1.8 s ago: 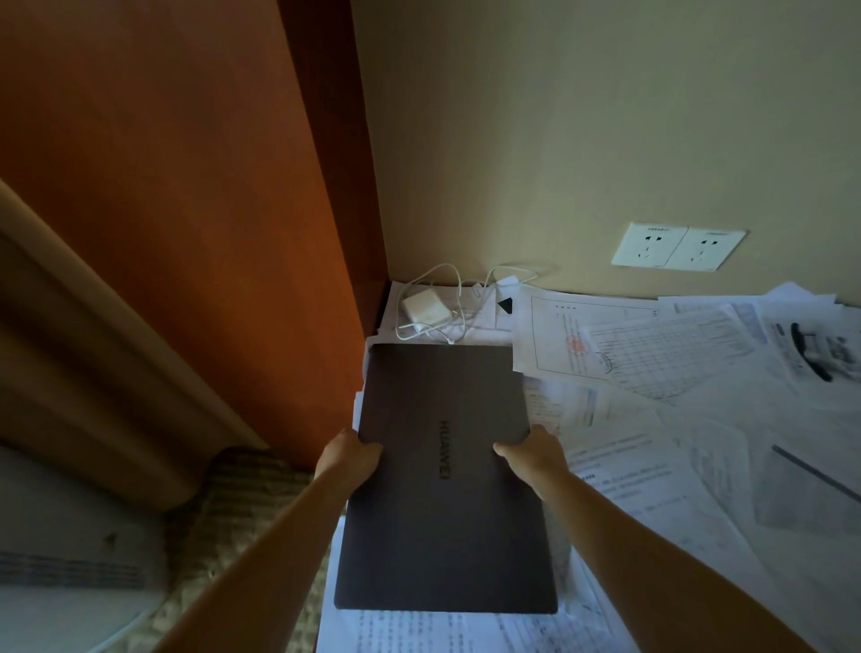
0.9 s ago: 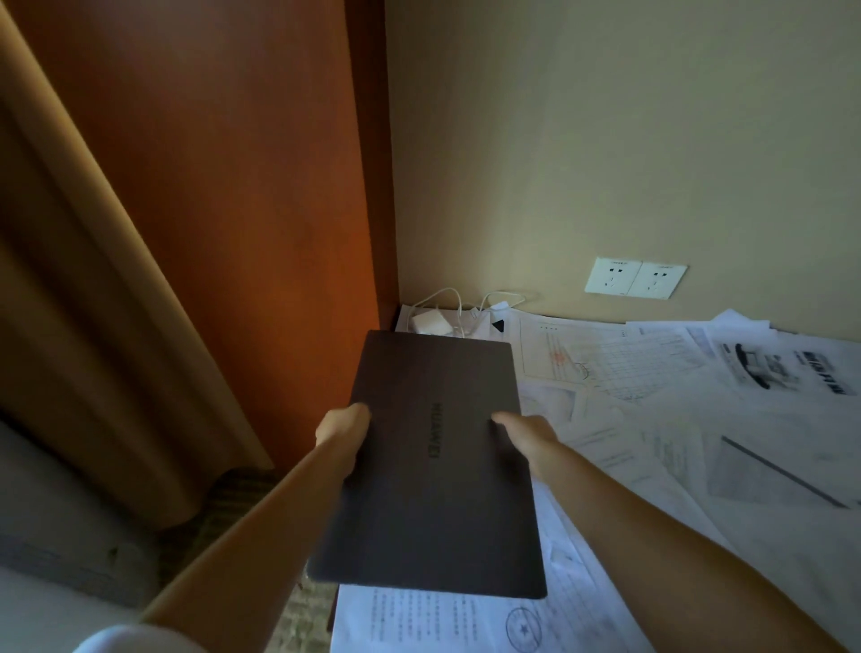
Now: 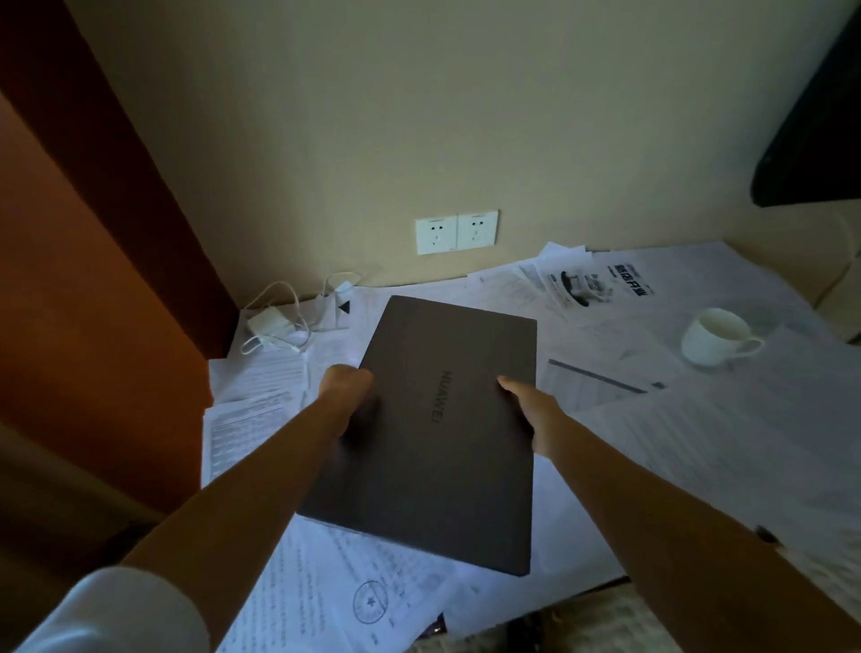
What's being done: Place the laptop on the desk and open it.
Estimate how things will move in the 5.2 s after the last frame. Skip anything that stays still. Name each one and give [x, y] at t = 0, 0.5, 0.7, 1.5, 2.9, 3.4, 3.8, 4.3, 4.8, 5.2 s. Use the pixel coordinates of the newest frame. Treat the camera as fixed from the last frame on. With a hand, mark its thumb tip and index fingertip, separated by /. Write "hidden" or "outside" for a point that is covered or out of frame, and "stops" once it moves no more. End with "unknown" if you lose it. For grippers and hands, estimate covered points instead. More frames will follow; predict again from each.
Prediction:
dark grey Huawei laptop: [436, 424] [490, 397] [480, 386] [492, 338] [541, 365] [557, 355] [551, 350] [551, 362] stops
left hand: [367, 381]/[363, 384] [431, 346]/[436, 347] [425, 332]/[424, 327] [423, 376]/[405, 359] [439, 392]/[442, 392] [459, 380]/[472, 385] [461, 384]/[466, 382] [457, 396]/[457, 394] [458, 402]/[465, 399] [458, 400]/[464, 400]
right hand: [490, 377]/[496, 400] [543, 379]/[535, 375] [538, 378]/[529, 369] [512, 376]/[515, 367] [664, 342]/[674, 367] [667, 334]/[669, 364] [655, 330]/[655, 360] [652, 345]/[650, 384] [657, 354]/[657, 391] [652, 353]/[651, 390]

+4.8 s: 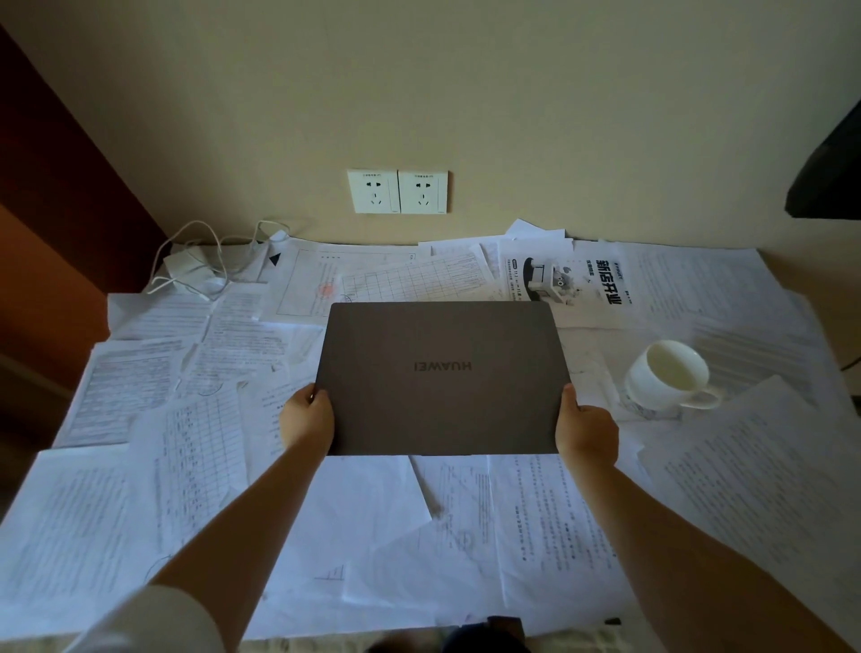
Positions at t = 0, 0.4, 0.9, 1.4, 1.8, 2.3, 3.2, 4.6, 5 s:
dark grey Huawei laptop: [443, 377] [446, 371] [446, 368] [451, 372] [451, 374] [453, 373] [455, 373] [440, 343] [442, 336]
left hand: [317, 393]/[330, 390] [323, 389]/[338, 390] [331, 380]/[342, 382] [338, 387]/[338, 374] [334, 385]/[341, 390] [343, 398]/[335, 384] [321, 385]/[329, 384] [350, 454]/[348, 355] [351, 452]/[353, 357]
right hand: [574, 384]/[565, 426] [574, 380]/[565, 421] [569, 373]/[570, 406] [576, 380]/[570, 413] [569, 405]/[573, 417] [490, 415]/[516, 379] [446, 439]/[400, 386] [445, 252]/[423, 237] [435, 236]/[421, 205]

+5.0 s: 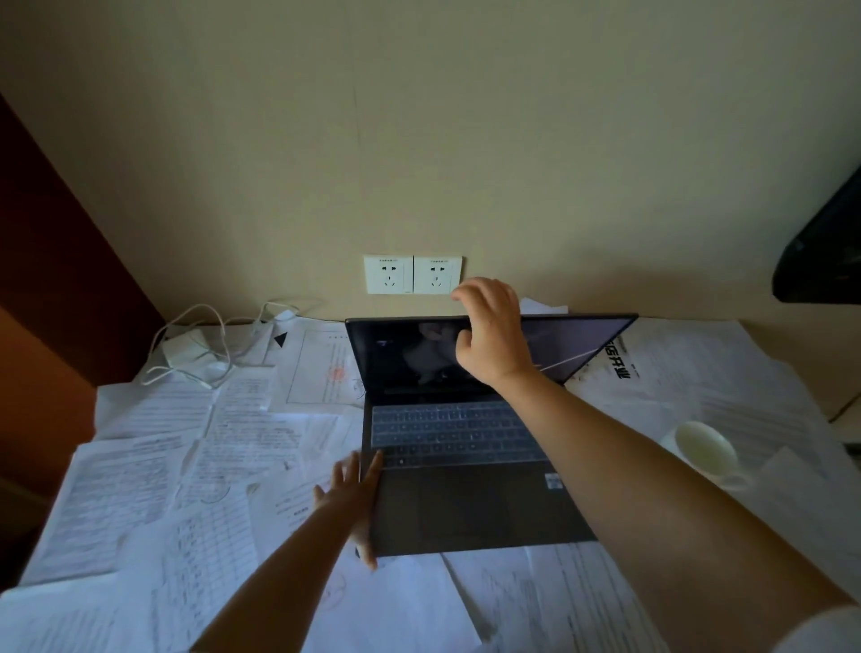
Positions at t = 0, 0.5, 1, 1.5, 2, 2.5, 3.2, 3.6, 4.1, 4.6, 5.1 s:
dark grey Huawei laptop: [471, 424] [470, 425] [472, 404] stops
left hand: [381, 563]/[374, 448] [387, 553]/[367, 440] [383, 554]/[356, 445] [377, 527]/[352, 447] [384, 532]/[353, 443] [397, 521]/[359, 437] [418, 453]/[383, 403] [432, 430]/[410, 395] [440, 417]/[424, 392] [443, 421]/[428, 396] [443, 419]/[432, 397]
right hand: [473, 332]/[457, 301] [460, 374]/[488, 316] [446, 316]/[472, 258] [444, 299]/[467, 246] [450, 312]/[476, 265] [454, 313]/[474, 257] [491, 378]/[495, 338] [513, 409]/[529, 376] [521, 411]/[556, 387] [527, 415]/[560, 391] [523, 407]/[559, 385]

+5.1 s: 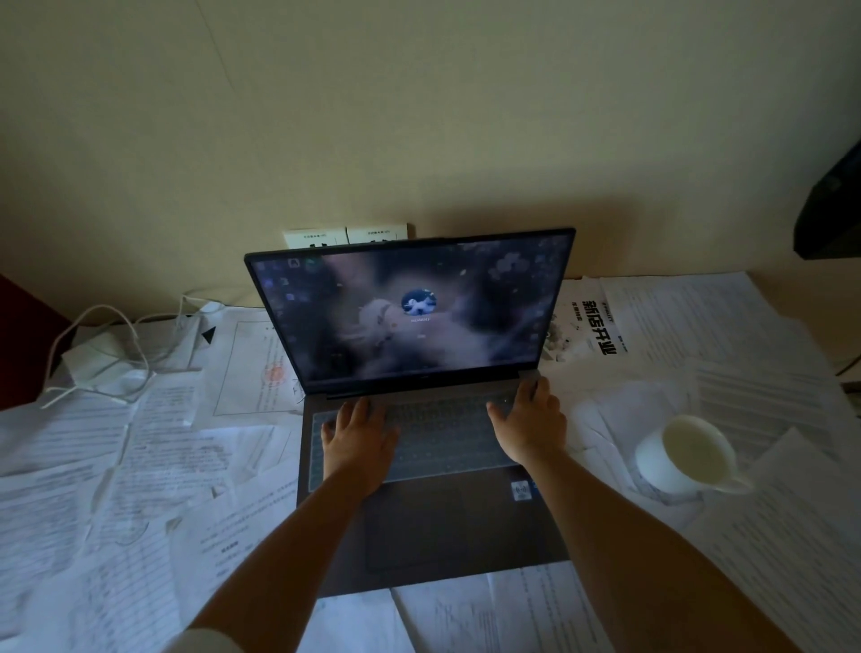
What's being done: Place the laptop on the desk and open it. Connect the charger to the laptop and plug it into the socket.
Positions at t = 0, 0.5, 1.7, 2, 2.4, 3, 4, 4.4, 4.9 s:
white charger with cable: [94, 359] [94, 359] [94, 359] [94, 359] [94, 359] [94, 359] [65, 341] outside outside
left hand: [394, 424]/[384, 396] [392, 428]/[380, 400] [248, 651]/[250, 587] [142, 638]/[148, 573] [8, 583]/[43, 521] [49, 422]/[64, 361] [78, 378]/[76, 327] outside outside
right hand: [489, 401]/[532, 370] [491, 405]/[528, 373] [360, 608]/[369, 529] [275, 596]/[291, 517] [121, 566]/[146, 498] [105, 408]/[121, 369] [110, 391]/[122, 358] outside/[37, 373] outside

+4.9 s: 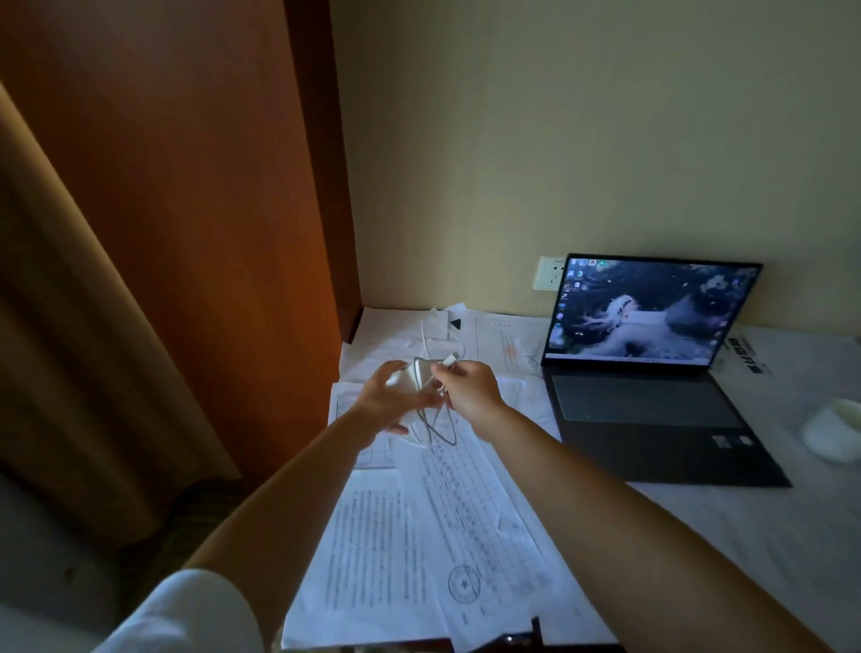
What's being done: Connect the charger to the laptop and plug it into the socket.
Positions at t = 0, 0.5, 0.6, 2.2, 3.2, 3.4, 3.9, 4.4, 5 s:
white charger with cable: [413, 381] [439, 445] [440, 440] [425, 379] [372, 496] [374, 505] [377, 498] [377, 492] [385, 493]
left hand: [443, 395]/[411, 363] [440, 424]/[434, 434] [437, 419]/[422, 420] [421, 347]/[420, 369] [385, 464]/[380, 476] [387, 468]/[384, 476] [429, 418]/[417, 398] [383, 387]/[385, 380] [367, 362]/[405, 404]
right hand: [433, 364]/[435, 384] [465, 419]/[463, 425] [480, 423]/[475, 432] [526, 423]/[528, 422] [461, 414]/[475, 439] [466, 423]/[464, 426] [490, 349]/[478, 346] [571, 338]/[580, 316] [540, 363]/[593, 341]

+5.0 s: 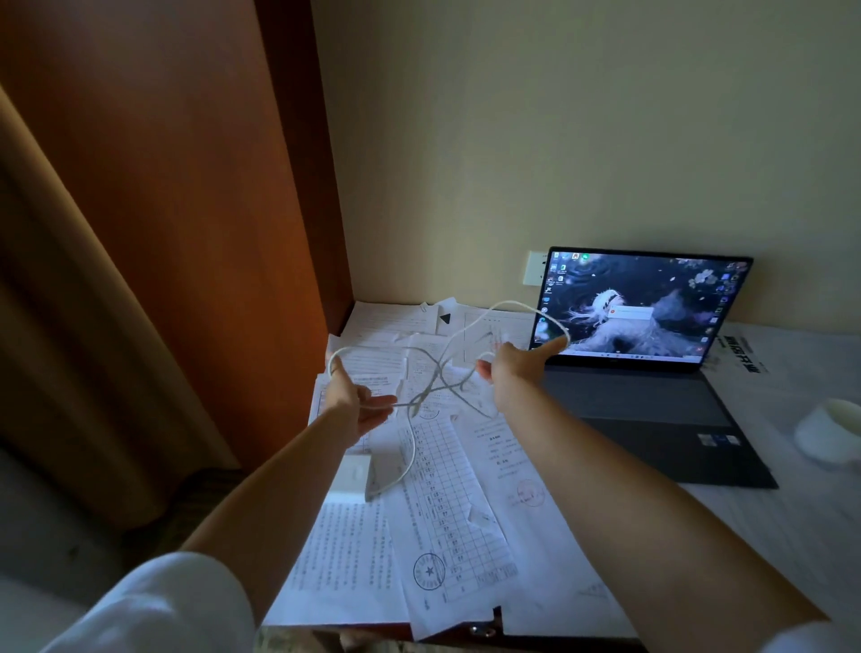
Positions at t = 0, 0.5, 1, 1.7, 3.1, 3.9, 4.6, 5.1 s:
white charger with cable: [350, 478] [344, 478] [347, 485] [339, 481] [357, 484] [342, 482] [394, 406] [397, 402]
left hand: [338, 351]/[374, 393] [374, 375]/[382, 428] [407, 454]/[392, 453] [391, 477]/[384, 463] [421, 443]/[419, 444] [398, 221]/[407, 226] [345, 256]/[362, 265] [415, 304]/[426, 313]
right hand: [510, 354]/[564, 332] [483, 349]/[540, 312] [459, 317]/[521, 284] [463, 353]/[442, 306] [477, 386]/[470, 370] [431, 353]/[445, 334] [433, 341]/[434, 352] [463, 388]/[454, 392]

